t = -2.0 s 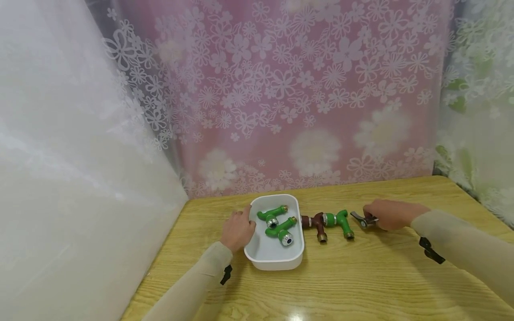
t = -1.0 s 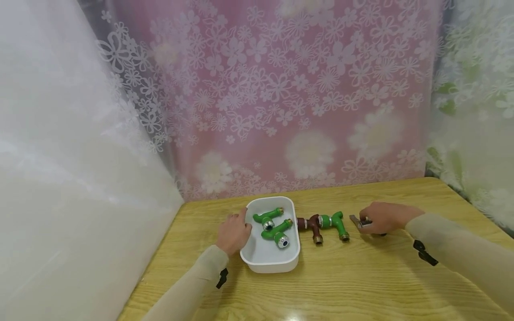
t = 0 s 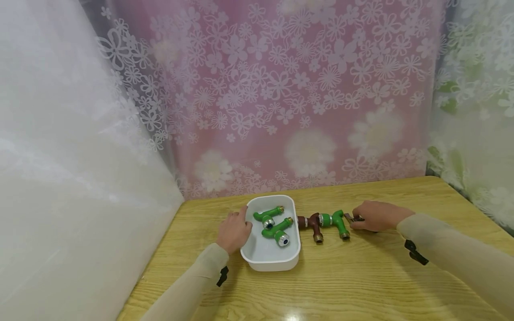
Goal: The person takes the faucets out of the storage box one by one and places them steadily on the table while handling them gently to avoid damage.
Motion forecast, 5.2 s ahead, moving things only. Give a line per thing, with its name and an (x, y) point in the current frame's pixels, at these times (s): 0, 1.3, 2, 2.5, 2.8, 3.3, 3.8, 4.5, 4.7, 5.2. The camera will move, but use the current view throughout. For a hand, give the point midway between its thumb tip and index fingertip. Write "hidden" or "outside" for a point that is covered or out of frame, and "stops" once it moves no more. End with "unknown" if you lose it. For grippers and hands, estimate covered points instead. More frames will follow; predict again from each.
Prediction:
right hand: (359, 227) (358, 227) (344, 215) (316, 218) (302, 221) (288, 227) (281, 230) (278, 234) (277, 236) (273, 240)

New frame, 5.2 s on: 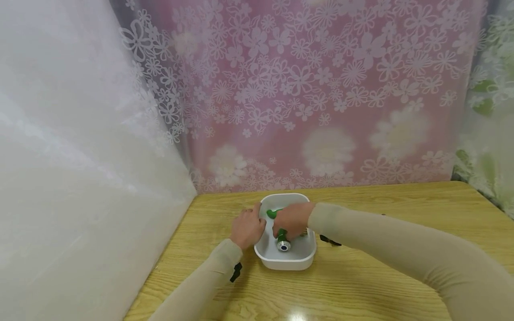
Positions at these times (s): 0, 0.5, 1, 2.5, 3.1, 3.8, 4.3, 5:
green faucet: (284, 235) (285, 236) (286, 237) (307, 217) (340, 213) (371, 213) (392, 214) (406, 216)
right hand: (288, 239) (288, 238) (291, 240) (313, 219) (342, 215) (373, 215) (390, 217) (406, 219)

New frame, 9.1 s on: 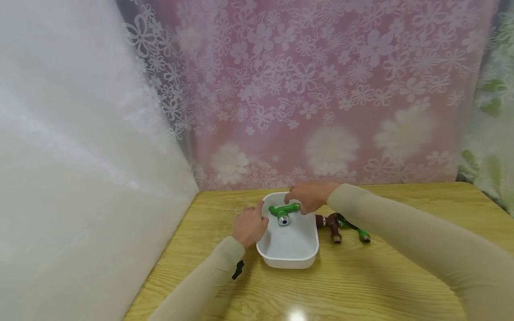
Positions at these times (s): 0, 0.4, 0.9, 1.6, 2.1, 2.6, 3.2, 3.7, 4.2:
green faucet: (284, 210) (284, 210) (281, 212) (282, 215) (283, 219) (283, 220) (282, 218) (284, 213) (298, 208)
right hand: (299, 209) (291, 211) (288, 216) (289, 221) (291, 224) (291, 225) (290, 225) (290, 220) (304, 214)

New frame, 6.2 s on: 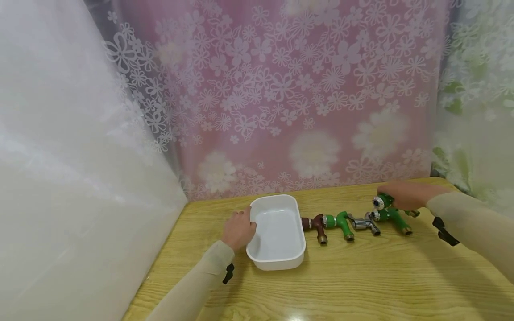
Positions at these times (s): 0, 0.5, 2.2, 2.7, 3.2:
green faucet: (388, 201) (403, 204) hidden hidden hidden
right hand: (387, 200) (404, 204) unknown

